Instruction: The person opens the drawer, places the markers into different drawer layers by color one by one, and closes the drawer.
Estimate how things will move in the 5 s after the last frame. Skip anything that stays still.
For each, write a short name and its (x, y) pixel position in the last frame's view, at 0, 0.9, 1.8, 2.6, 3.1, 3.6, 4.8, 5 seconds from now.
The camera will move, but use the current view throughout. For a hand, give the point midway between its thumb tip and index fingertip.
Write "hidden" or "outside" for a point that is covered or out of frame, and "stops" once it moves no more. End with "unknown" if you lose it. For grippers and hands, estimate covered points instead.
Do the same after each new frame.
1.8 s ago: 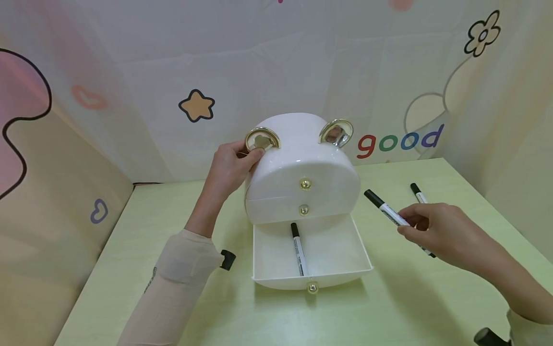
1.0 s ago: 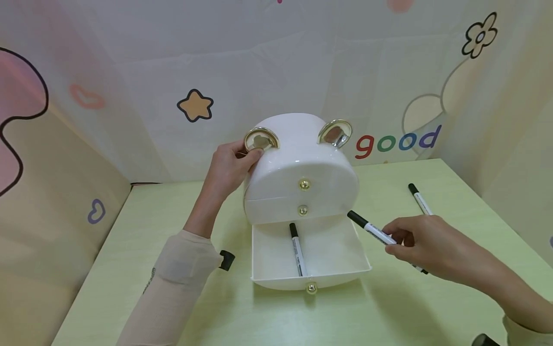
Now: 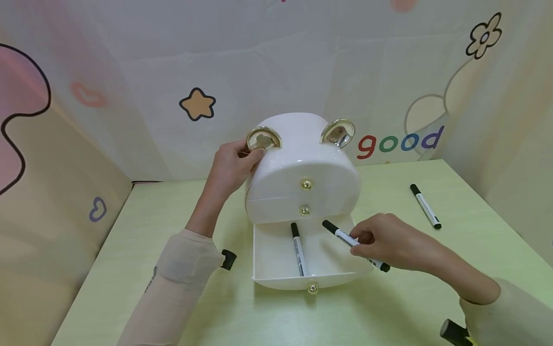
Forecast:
white marker with black cap: (353, 244) (332, 239) (310, 249) stops
right hand: (348, 246) (326, 240) (320, 241) (341, 222) (375, 206) (398, 197) (427, 190) (429, 190)

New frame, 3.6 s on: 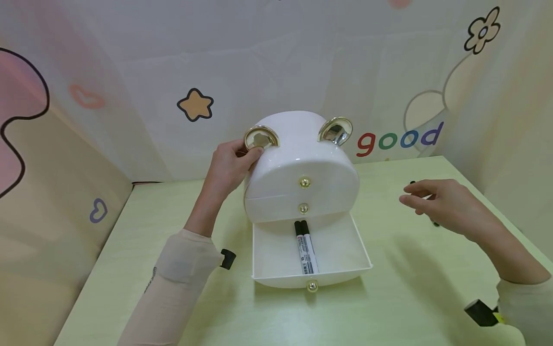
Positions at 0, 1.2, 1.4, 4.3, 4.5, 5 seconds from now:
right hand: (397, 195) (427, 187) (429, 187) (419, 204) (417, 205) (415, 200)

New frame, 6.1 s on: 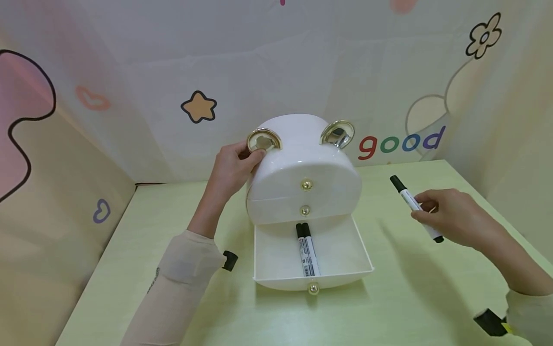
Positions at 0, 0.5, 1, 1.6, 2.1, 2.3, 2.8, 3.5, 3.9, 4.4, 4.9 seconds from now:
white marker with black cap: (416, 208) (408, 221) (398, 234) (378, 244) (360, 244) (354, 243) (342, 239) (308, 246) stops
right hand: (405, 208) (398, 223) (388, 234) (369, 245) (354, 247) (349, 244) (336, 240) (333, 235) (333, 237) (335, 253) (327, 273)

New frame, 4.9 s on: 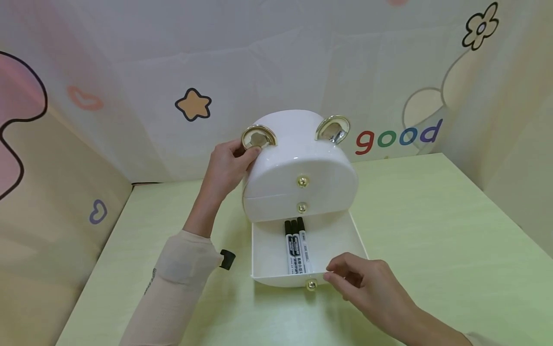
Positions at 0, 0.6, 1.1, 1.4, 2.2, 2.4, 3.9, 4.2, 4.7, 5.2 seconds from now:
white drawer with gold knob: (309, 257) (309, 257) (309, 257) (309, 257) (309, 249) (307, 246) (304, 229) (303, 228) (304, 227) (301, 224)
right hand: (325, 270) (311, 281) (309, 282) (308, 282) (308, 269) (307, 265) (305, 236) (305, 235) (305, 234) (302, 229)

